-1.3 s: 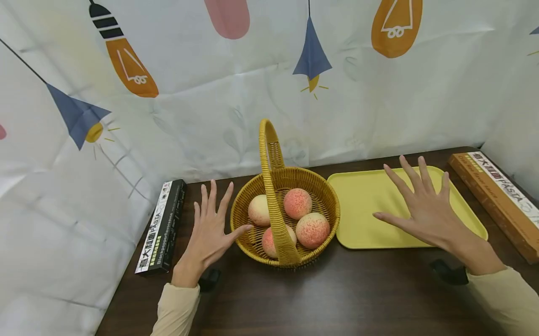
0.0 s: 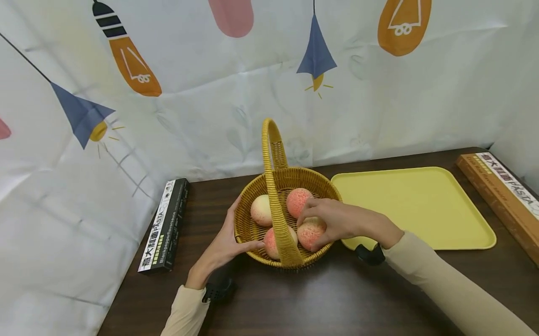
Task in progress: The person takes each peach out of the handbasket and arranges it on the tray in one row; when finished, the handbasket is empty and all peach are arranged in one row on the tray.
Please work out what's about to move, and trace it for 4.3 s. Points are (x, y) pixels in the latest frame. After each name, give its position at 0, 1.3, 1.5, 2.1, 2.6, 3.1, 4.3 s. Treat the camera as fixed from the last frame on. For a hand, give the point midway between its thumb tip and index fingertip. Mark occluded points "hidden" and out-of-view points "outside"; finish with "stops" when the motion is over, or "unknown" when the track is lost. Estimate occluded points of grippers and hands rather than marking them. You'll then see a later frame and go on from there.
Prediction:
pink and cream peach: (312, 234) (354, 180) (351, 186) (353, 183) (348, 186) stops
right hand: (299, 243) (342, 177) (340, 183) (341, 182) (338, 185) (329, 175) (284, 216)

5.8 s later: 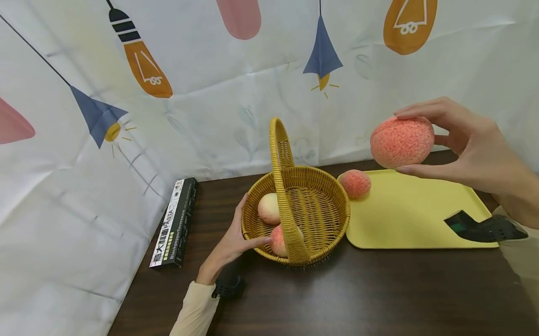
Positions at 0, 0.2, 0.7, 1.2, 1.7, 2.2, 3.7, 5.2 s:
pink and cream peach: (402, 142) (408, 137) (394, 167) (386, 180) stops
pink and cream peach: (285, 240) (285, 240) (285, 240) (285, 240) (285, 240) (285, 240) (285, 240) (295, 233)
right hand: (398, 146) (403, 140) (387, 168) (378, 182) (378, 181) (376, 183) (283, 224) (281, 243)

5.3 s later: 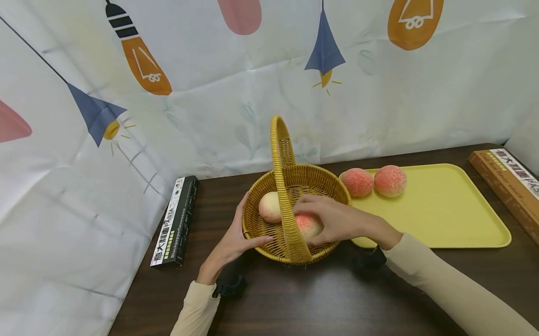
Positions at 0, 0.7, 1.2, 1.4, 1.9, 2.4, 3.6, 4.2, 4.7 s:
pink and cream peach: (305, 228) (427, 145) (433, 168) (431, 178) stops
right hand: (289, 235) (415, 144) (420, 166) (418, 175) (415, 180) (415, 177) (310, 165) (257, 212) (259, 212)

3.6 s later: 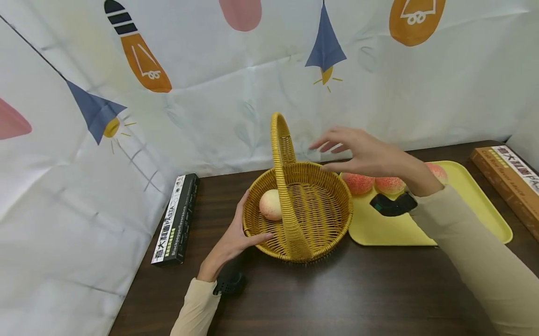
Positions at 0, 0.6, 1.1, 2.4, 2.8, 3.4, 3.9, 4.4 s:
pink and cream peach: (273, 204) (272, 205) (274, 205) (326, 169) (440, 125) (478, 160) (465, 172) (467, 175)
right hand: (311, 162) (258, 210) (259, 210) (312, 176) (420, 126) (465, 151) (458, 159) (461, 163)

